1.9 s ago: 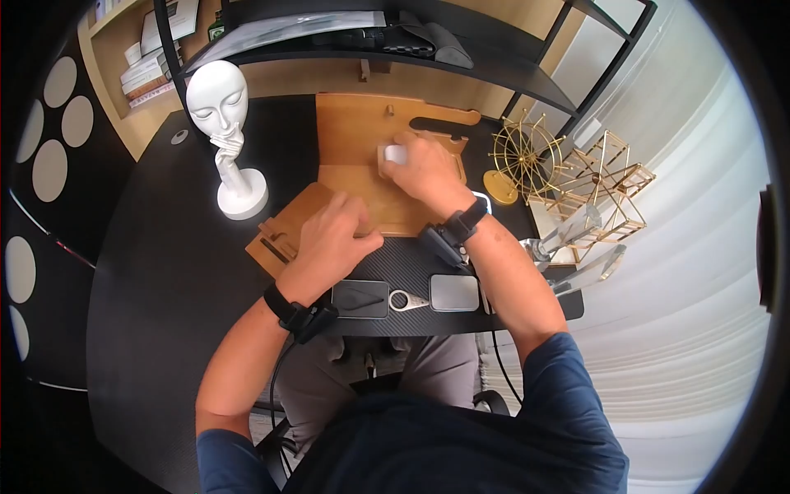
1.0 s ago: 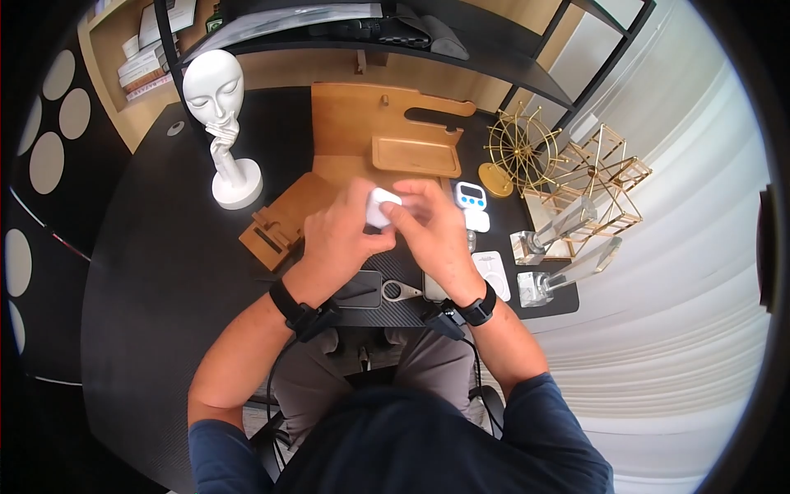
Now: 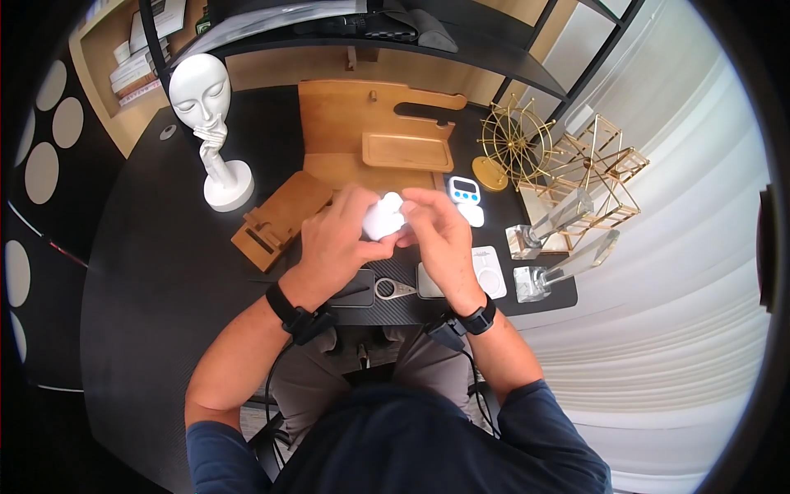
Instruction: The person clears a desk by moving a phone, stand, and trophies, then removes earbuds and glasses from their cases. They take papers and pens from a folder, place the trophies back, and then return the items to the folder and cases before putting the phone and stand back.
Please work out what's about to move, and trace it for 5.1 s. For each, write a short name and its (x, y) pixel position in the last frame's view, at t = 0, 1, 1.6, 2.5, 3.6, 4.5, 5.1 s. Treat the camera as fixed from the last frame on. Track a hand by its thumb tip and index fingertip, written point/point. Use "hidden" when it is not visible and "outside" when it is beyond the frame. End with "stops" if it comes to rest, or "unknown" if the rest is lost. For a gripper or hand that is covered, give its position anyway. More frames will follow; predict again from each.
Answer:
white earbud case: (383, 217) (381, 226) (384, 236) (389, 249) (372, 230) (367, 237) (376, 236)
white earbud: hidden (420, 224) (413, 239) hidden (412, 245) stops
left hand: (391, 240)/(374, 204) (384, 244)/(374, 214) (384, 250)/(379, 225) (386, 264)/(390, 235) (371, 244)/(364, 217) (368, 251)/(354, 225) (381, 250)/(369, 223)
right hand: (408, 205)/(401, 197) (436, 224)/(436, 217) (430, 233)/(429, 226) (405, 248)/(406, 233) (408, 239)/(407, 224) (407, 244)/(407, 239) (395, 239)/(398, 229)

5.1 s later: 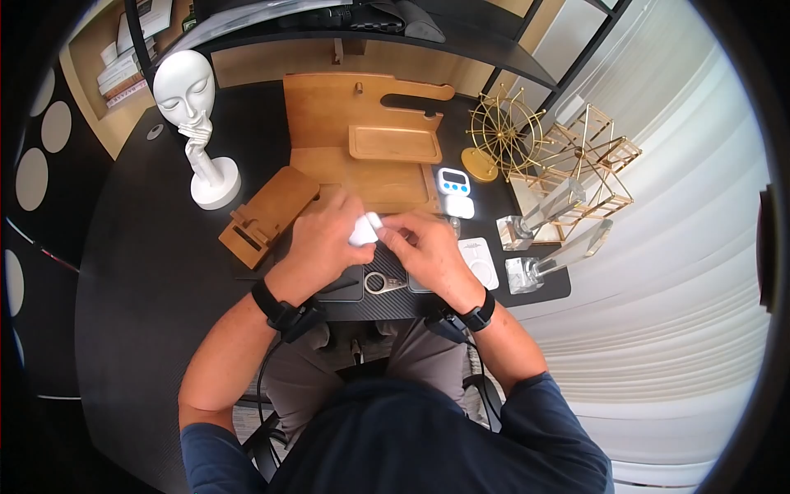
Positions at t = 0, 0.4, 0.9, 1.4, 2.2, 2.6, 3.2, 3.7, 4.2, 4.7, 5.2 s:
small wooden tray: (394, 144) (394, 144) (394, 144) (396, 172) (395, 181) (393, 180) (394, 182) (403, 187) stops
gray glasses case: (418, 23) (418, 23) (418, 23) (418, 23) (418, 23) (418, 23) (418, 23) (418, 23) (413, 19) (446, 42) (372, 196)
left hand: (369, 244)/(357, 216) (366, 252)/(352, 221) (370, 239)/(346, 220) (361, 227)/(336, 216) (362, 229)/(337, 217) (364, 228)/(338, 217) (365, 228)/(340, 216) (363, 224)/(338, 213) (359, 221)/(335, 209) (369, 213)/(347, 204) (367, 185)/(378, 212)
right hand: (383, 233)/(386, 222) (389, 232)/(393, 221) (436, 147)/(438, 152) (437, 167)/(434, 170) (443, 181)/(446, 175) (429, 190)/(431, 195) (436, 191)/(437, 192) (432, 52)/(448, 16) (400, 42)/(408, 17) (450, 67)/(448, 43) (384, 259)/(369, 238)

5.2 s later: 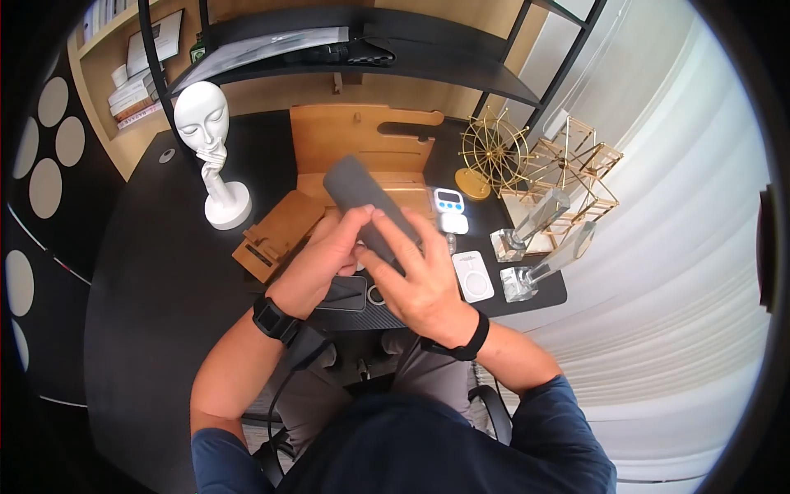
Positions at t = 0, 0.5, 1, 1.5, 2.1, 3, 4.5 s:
gray glasses case: (372, 212) (351, 215) (356, 212) (362, 211) (372, 224) (366, 226) (440, 250)
black-framed eyeglasses: hidden hidden hidden (367, 214) (382, 220) (413, 215) (471, 250)
left hand: (367, 203)/(378, 226) (363, 206)/(368, 222) (367, 214)/(369, 200) (350, 212)/(358, 204) (373, 230)/(371, 211) (364, 216)/(363, 216) (451, 233)/(439, 244)
right hand: (384, 268)/(370, 248) (376, 269)/(378, 234) (382, 261)/(382, 227) (398, 246)/(392, 217) (380, 257)/(386, 235) (420, 221)/(420, 228) (473, 257)/(483, 262)

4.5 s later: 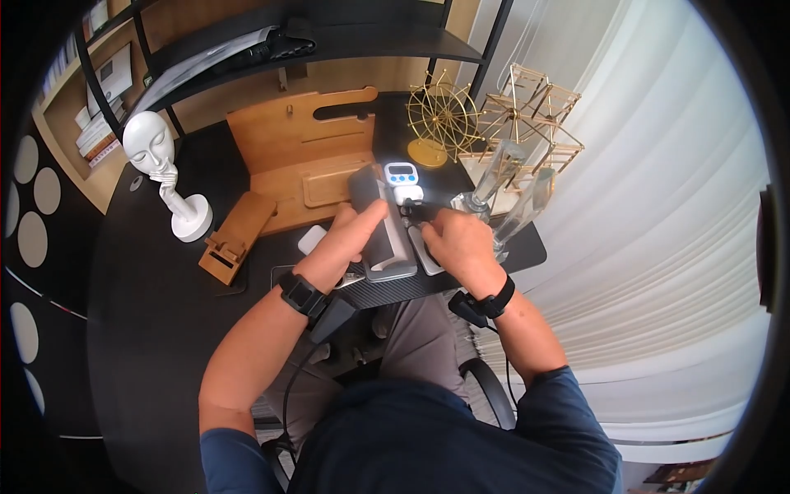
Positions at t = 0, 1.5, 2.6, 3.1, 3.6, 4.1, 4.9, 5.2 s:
gray glasses case: (384, 224) (342, 245) (342, 247) (329, 277) stops
black leather glasses pouch: (291, 44) (291, 44) (291, 44) (291, 44) (289, 44) (292, 42) (288, 153) (255, 223)
left hand: (388, 204)/(383, 218) (342, 236)/(313, 225) (367, 299)/(339, 248) (312, 299)/(310, 259) (294, 306)/(294, 261) (301, 308)/(307, 265) (246, 226)/(278, 218) (262, 237)/(276, 220)
right hand: (426, 226)/(440, 230) (405, 244)/(413, 248) (357, 209)/(368, 211) (312, 96)/(319, 79) (295, 45)/(309, 33) (309, 34)/(322, 37) (338, 150)/(335, 135) (301, 241)/(285, 214)

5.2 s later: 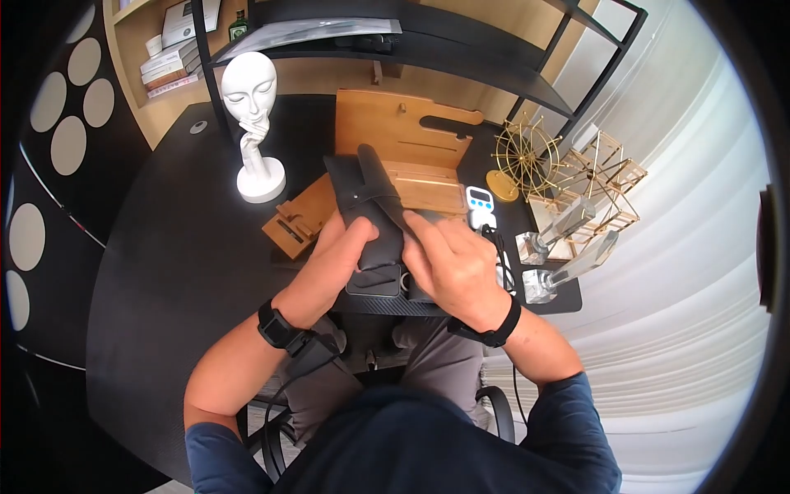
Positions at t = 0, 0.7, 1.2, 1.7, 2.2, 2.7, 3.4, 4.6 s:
black leather glasses pouch: (367, 207) (375, 210) (373, 201) (376, 202) (386, 209) (321, 188) (310, 211) (314, 210)
sunglasses with beige cloth: hidden hidden hidden hidden hidden (394, 208) (374, 259) (375, 265)
left hand: (372, 224)/(382, 211) (375, 236)/(384, 201) (332, 220)/(354, 203) (353, 231)/(378, 217) (362, 228)/(369, 232) (297, 191)/(299, 194) (295, 211)/(279, 201) (305, 220)/(278, 200)
right hand: (414, 240)/(414, 210) (409, 189)/(421, 197) (424, 194)/(440, 194) (390, 215)/(388, 205) (401, 211)/(403, 222) (428, 210)/(436, 222) (382, 249)/(395, 251) (390, 206)/(399, 213)

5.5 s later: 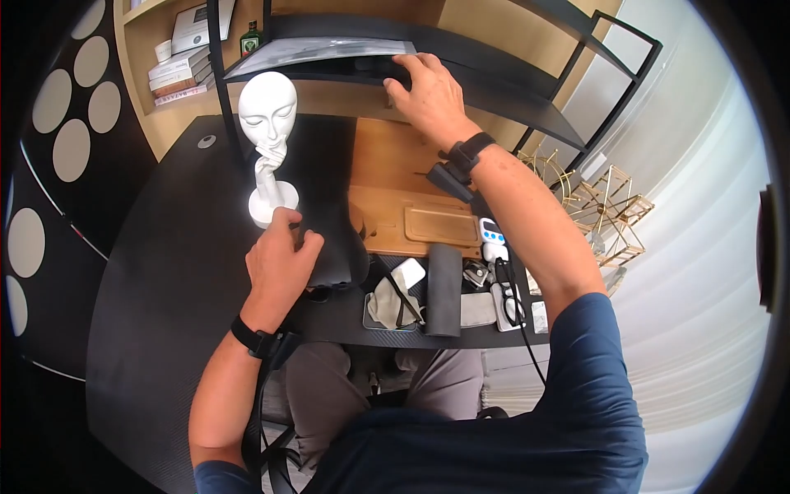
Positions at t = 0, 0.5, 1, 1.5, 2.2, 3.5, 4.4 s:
black handheld device: (385, 67) (403, 76) (478, 199) (453, 218) (450, 225) hidden hidden
clear folder with papers and pens: (321, 51) (321, 51) (321, 51) (321, 51) (321, 51) (459, 148) (302, 251)
left hand: (310, 233)/(294, 221) (312, 235)/(298, 224) (322, 242)/(307, 227) (321, 244)/(304, 230) (313, 234)/(306, 223) (416, 145)/(430, 139) (218, 294)/(241, 242)
right hand: (389, 82)/(399, 59) (422, 83)/(427, 76) (496, 225)/(501, 217) (466, 242)/(469, 238) (428, 83)/(433, 94) (476, 258)/(483, 243) (447, 297)/(456, 262)

